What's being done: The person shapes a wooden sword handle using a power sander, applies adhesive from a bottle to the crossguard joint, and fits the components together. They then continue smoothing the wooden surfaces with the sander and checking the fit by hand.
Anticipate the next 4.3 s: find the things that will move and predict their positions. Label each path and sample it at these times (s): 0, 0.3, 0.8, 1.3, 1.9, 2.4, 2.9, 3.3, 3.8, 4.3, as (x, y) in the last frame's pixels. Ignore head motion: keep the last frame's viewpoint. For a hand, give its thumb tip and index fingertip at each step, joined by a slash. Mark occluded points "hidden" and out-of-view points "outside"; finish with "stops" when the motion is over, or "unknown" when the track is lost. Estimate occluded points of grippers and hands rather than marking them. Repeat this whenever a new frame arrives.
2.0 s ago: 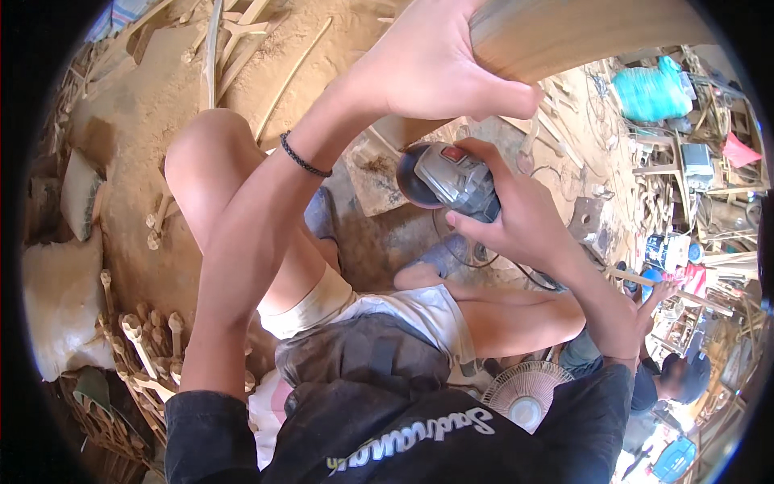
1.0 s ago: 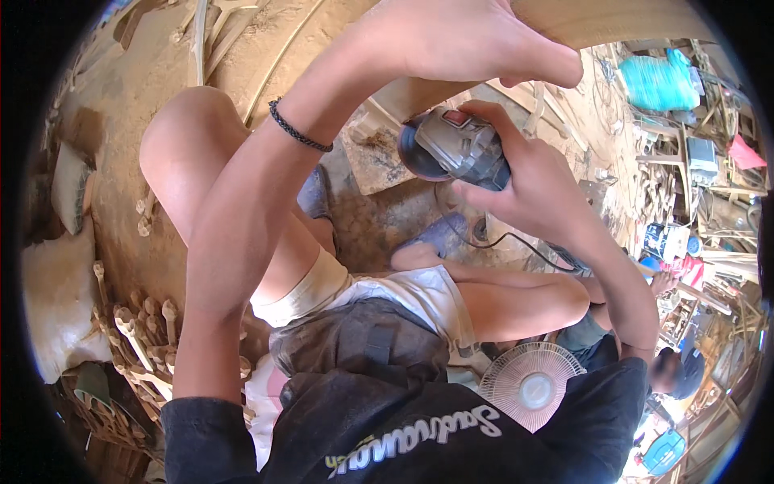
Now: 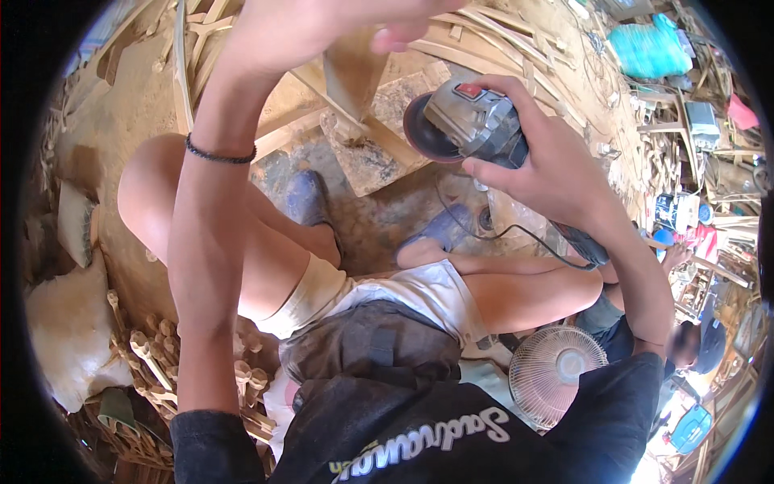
wooden sword with crossguard: (357, 60) (375, 77) (366, 84) (381, 79) hidden hidden (336, 27) (411, 56) (358, 59) (379, 51)
angle grinder with sanding disc: (486, 128) (445, 147) (457, 121) (464, 127) (461, 129) (459, 113) (552, 161) (429, 137) (415, 132) (423, 137)
left hand: outside (480, 15)/outside (495, 13)/outside (502, 13)/outside outside outside outside outside outside unknown
right hand: (478, 164)/(482, 90) (446, 180)/(443, 108) (455, 153)/(454, 86) (463, 159)/(464, 92) (459, 164)/(469, 93) (454, 147)/(474, 80) (576, 137)/(546, 131) (451, 118)/(411, 121) (408, 175)/(424, 169) (487, 228)/(487, 238)

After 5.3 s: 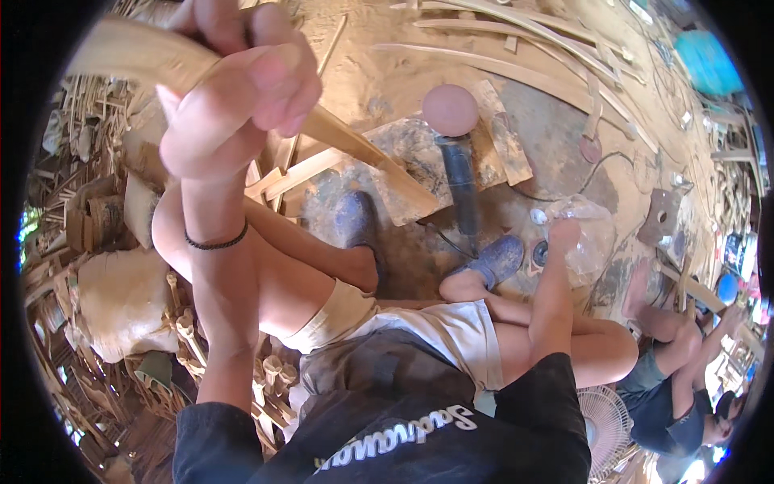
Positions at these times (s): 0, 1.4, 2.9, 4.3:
wooden sword with crossguard: (308, 119) (329, 131) (341, 165) (339, 174)
small white glue bottle: (538, 217) (538, 217) (538, 217) (342, 251)
left hand: (273, 69)/(241, 47) (295, 49)/(252, 41) outside (466, 51)/outside
right hand: (561, 219)/(565, 225) (585, 228)/(581, 231) (417, 211)/(422, 168) (439, 212)/(459, 202)

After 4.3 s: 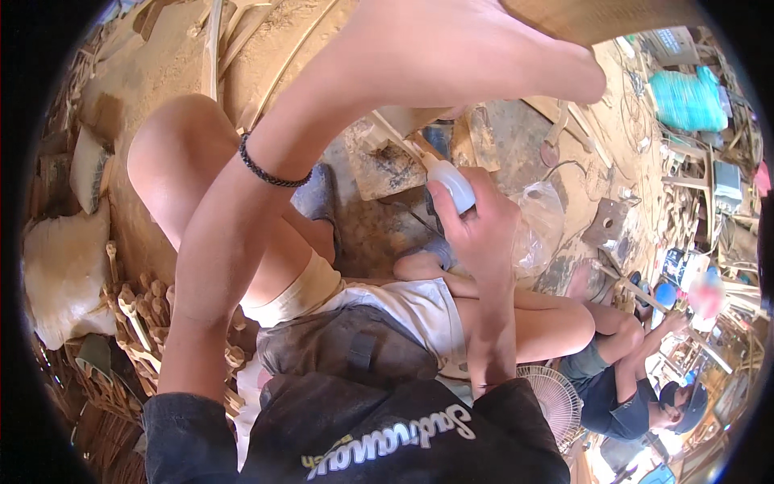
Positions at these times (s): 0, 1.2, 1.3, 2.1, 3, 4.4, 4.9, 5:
wooden sword with crossguard: (417, 117) (397, 121) (404, 117) (441, 75) (435, 86) (419, 88) outside outside
angle grinder with sanding disc: (438, 139) (438, 139) (438, 139) (438, 139) (438, 139) (434, 168) (453, 132) (493, 155)
small white glue bottle: (451, 186) (476, 185) (490, 184) (484, 204) stops
left hand: (581, 66)/(591, 14) (559, 66)/(570, 17) (548, 62)/(563, 15) (510, 3)/outside outside (501, 4)/outside (486, 24)/outside (512, 16)/outside
right hand: (437, 185)/(456, 179) (470, 183)/(475, 177) (482, 184)/(483, 179) (475, 205)/(483, 202) (527, 208)/(527, 216) (444, 186)/(444, 191) (474, 111)/(451, 112) (511, 138)/(488, 134)

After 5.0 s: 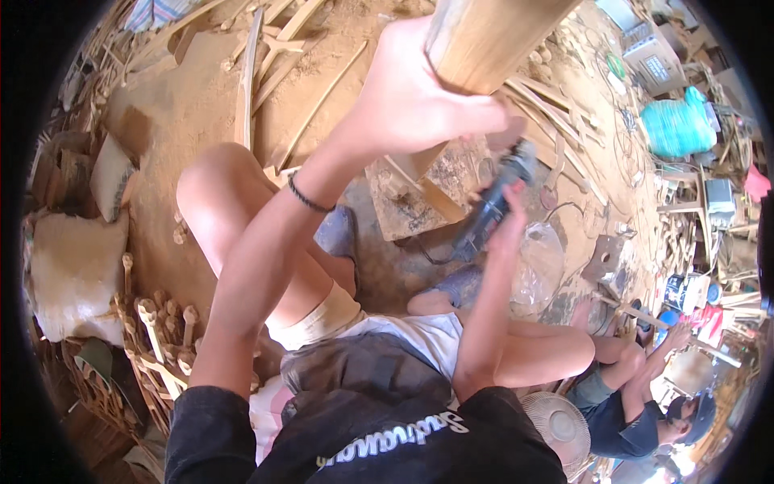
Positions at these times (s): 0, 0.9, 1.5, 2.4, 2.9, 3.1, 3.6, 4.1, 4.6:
wooden sword with crossguard: (474, 58) (535, 92) (540, 93) (541, 97) (530, 97) (536, 99) (536, 98) (531, 100) (442, 94)
angle grinder with sanding disc: (498, 200) (544, 229) (482, 222) (483, 215) (482, 205) (491, 208) (482, 209) (484, 204) (488, 202)
left hand: (511, 102)/(501, 73) (547, 147)/(553, 95) (542, 156)/(550, 100) (543, 157)/(546, 100) (547, 150)/(554, 99) (543, 152)/(546, 99) (547, 138)/(544, 93) (551, 131)/(545, 94) (530, 71)/(509, 37)
right hand: (513, 184)/(494, 181) (517, 244)/(559, 201) (470, 251)/(502, 194) (472, 244)/(502, 191) (473, 236)/(503, 185) (481, 236)/(512, 184) (476, 239)/(509, 188) (479, 232)/(514, 184) (479, 230)/(515, 185)

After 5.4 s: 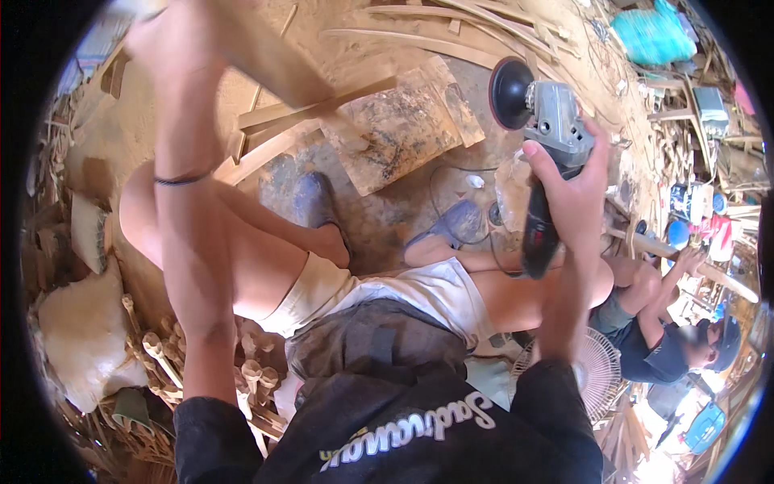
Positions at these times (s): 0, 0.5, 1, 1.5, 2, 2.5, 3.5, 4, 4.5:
wooden sword with crossguard: (266, 58) (209, 95) (299, 93) (296, 112) (64, 183) (425, 154) (508, 178) (503, 181) (496, 195)
angle grinder with sanding disc: (554, 151) (495, 195) (516, 198) (525, 207) (510, 183) (535, 187) (477, 153) (478, 154) (486, 160)
left hand: outside (160, 66)/(159, 72) (285, 68)/(243, 73) (401, 197)/(409, 180) unknown
right hand: (530, 145)/(568, 119) (489, 175)/(507, 168) (521, 173)/(528, 172) (539, 179)/(540, 179) (509, 170)/(531, 155) (488, 214)/(576, 154) (441, 194)/(526, 118) (443, 206)/(532, 118) (450, 206)/(536, 126)

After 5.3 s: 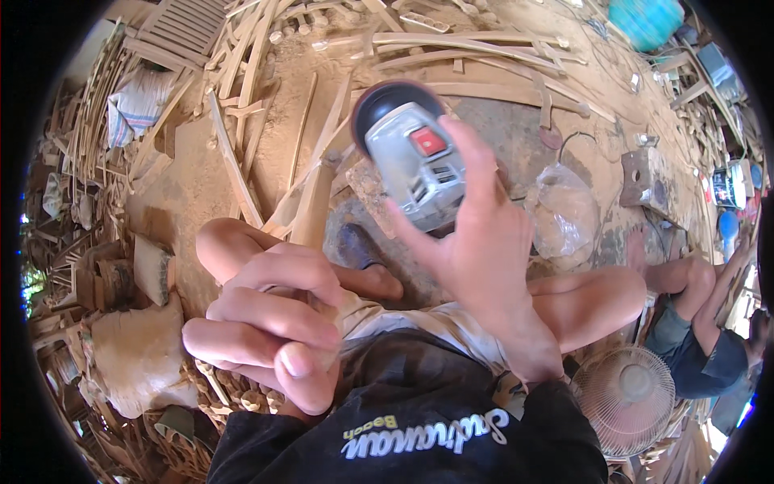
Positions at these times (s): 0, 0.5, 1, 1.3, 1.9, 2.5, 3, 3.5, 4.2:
wooden sword with crossguard: (314, 191) (236, 176) (227, 192) (237, 193) (244, 184) (250, 184) (252, 182) (265, 181) (372, 167)
angle grinder with sanding disc: (418, 167) (455, 171) (363, 175) (367, 165) (397, 156) (399, 158) (410, 149) (488, 172) (481, 187)
left hand: (300, 358)/(271, 350) (242, 347)/(133, 281) (205, 315)/(196, 296) (211, 313)/(211, 306) (181, 306)/(188, 303) (193, 305)/(179, 291) (190, 297)/(184, 284) (247, 269)/(244, 266) (416, 282)/(405, 266)
right hand: (408, 213)/(456, 129) (416, 206)/(488, 125) (344, 223)/(391, 125) (351, 211)/(396, 123) (371, 197)/(427, 109) (372, 200)/(433, 116) (387, 181)/(446, 104) (464, 174)/(509, 134) (466, 189)/(496, 156)

